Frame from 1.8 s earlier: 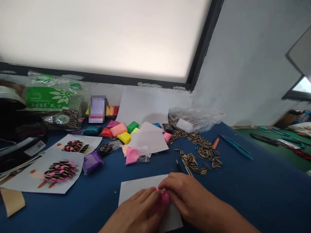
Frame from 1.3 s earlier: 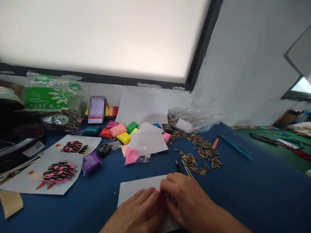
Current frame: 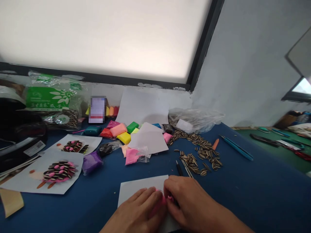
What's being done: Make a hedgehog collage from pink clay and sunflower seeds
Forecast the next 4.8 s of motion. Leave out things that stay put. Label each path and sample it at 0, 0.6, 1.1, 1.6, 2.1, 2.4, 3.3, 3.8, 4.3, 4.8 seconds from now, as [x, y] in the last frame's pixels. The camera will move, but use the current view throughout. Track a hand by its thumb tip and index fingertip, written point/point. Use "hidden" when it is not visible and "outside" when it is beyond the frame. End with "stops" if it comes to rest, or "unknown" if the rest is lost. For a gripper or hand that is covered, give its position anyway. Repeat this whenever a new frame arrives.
small pinch of pink clay: [170, 198] [173, 184] [160, 197] [143, 183] [143, 185] [144, 185] [151, 184] [153, 187] [149, 191] [146, 196]
white paper with hedgehog outline: [149, 204] [149, 204] [149, 204] [149, 204] [149, 204] [149, 204] [147, 209] [148, 206] [149, 210] [149, 209]
left hand: [160, 213]/[167, 206] [159, 210]/[166, 207] [156, 206]/[161, 207] [147, 181]/[142, 190] [145, 182]/[144, 190] [146, 180]/[146, 184] [130, 186]/[135, 186] [125, 189]/[127, 187] [129, 180]/[131, 187] [131, 186]/[136, 189]
right hand: [168, 197]/[168, 201] [171, 185]/[166, 188] [156, 202]/[161, 199] [164, 179]/[155, 182] [167, 178]/[159, 182] [163, 178]/[155, 181] [156, 182]/[151, 189] [157, 185]/[154, 191] [151, 189]/[147, 191] [153, 191]/[146, 195]

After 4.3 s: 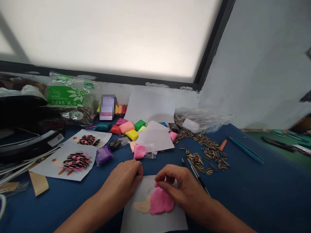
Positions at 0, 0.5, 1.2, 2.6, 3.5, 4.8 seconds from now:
small pinch of pink clay: [156, 185] [153, 189] [151, 192] hidden hidden hidden
left hand: [136, 174]/[138, 180] [139, 180]/[144, 183] [140, 185]/[144, 189] [145, 188]/[146, 191] [141, 183]/[154, 189] [135, 188]/[154, 192]
right hand: [158, 183]/[155, 185] [159, 186]/[153, 188] [156, 186]/[150, 191] [165, 197]/[156, 197] [159, 198]/[154, 196] [164, 202]/[155, 191]

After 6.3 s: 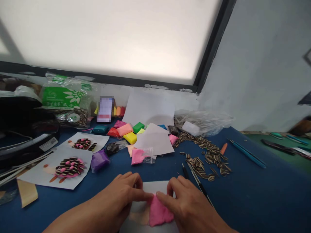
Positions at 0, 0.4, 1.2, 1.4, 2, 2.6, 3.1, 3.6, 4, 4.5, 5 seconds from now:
left hand: [128, 200]/[155, 204] [128, 204]/[153, 207] [126, 197]/[149, 199] [128, 193]/[149, 195] [127, 196]/[151, 195] [135, 196]/[155, 193] [146, 220]/[163, 200] [152, 214]/[164, 206] [150, 214]/[167, 203] [151, 214]/[167, 202] [149, 218]/[166, 206]
right hand: [165, 203]/[160, 202] [163, 209]/[159, 203] [157, 207]/[152, 202] [156, 206]/[149, 202] [159, 212]/[148, 192] [181, 218]/[165, 204] [181, 202]/[170, 201] [173, 203]/[173, 214] [178, 206]/[179, 217] [174, 199]/[175, 208] [183, 231]/[168, 211]

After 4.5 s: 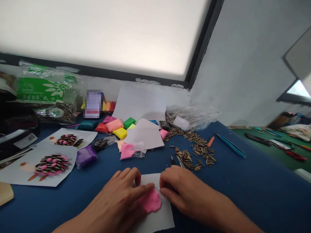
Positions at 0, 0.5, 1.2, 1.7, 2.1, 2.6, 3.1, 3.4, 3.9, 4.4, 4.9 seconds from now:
left hand: [140, 204]/[155, 192] [137, 208]/[154, 196] [133, 199]/[150, 196] [121, 202]/[144, 203] [119, 192]/[142, 195] [115, 192]/[141, 199] [116, 194]/[142, 198] [115, 194]/[143, 197] [114, 198]/[144, 195] [128, 179]/[140, 187] [130, 177]/[140, 185]
right hand: [162, 188]/[162, 197] [169, 217]/[156, 201] [173, 223]/[155, 198] [172, 203]/[152, 192] [166, 207]/[147, 189] [158, 206]/[140, 198] [150, 209]/[142, 199] [148, 211]/[141, 197] [150, 207]/[142, 196] [158, 192]/[142, 191] [148, 203]/[138, 195]

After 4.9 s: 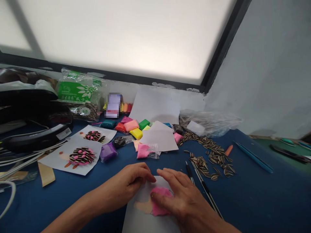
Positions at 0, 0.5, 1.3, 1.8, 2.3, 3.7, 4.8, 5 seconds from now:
left hand: [146, 178]/[156, 187] [148, 180]/[157, 186] [147, 184]/[157, 193] [139, 192]/[163, 194] [137, 191]/[160, 193] [140, 210]/[162, 190] [136, 210]/[162, 193] [136, 210]/[161, 192]
right hand: [162, 206]/[153, 196] [163, 208]/[152, 187] [169, 214]/[156, 189] [168, 212]/[155, 188] [176, 211]/[158, 187] [167, 218]/[152, 197] [164, 221]/[153, 213] [167, 219]/[151, 211]

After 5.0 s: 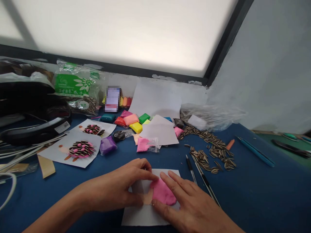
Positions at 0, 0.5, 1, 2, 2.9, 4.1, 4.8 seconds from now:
left hand: [136, 201]/[161, 184] [134, 202]/[161, 183] [140, 204]/[162, 181] [141, 208]/[167, 187] [143, 206]/[165, 190] [142, 206]/[170, 187] [153, 211]/[172, 187]
right hand: [167, 210]/[151, 202] [171, 211]/[159, 191] [168, 191]/[165, 181] [161, 203]/[157, 160] [160, 202]/[163, 157] [168, 207]/[166, 155] [169, 208]/[168, 153]

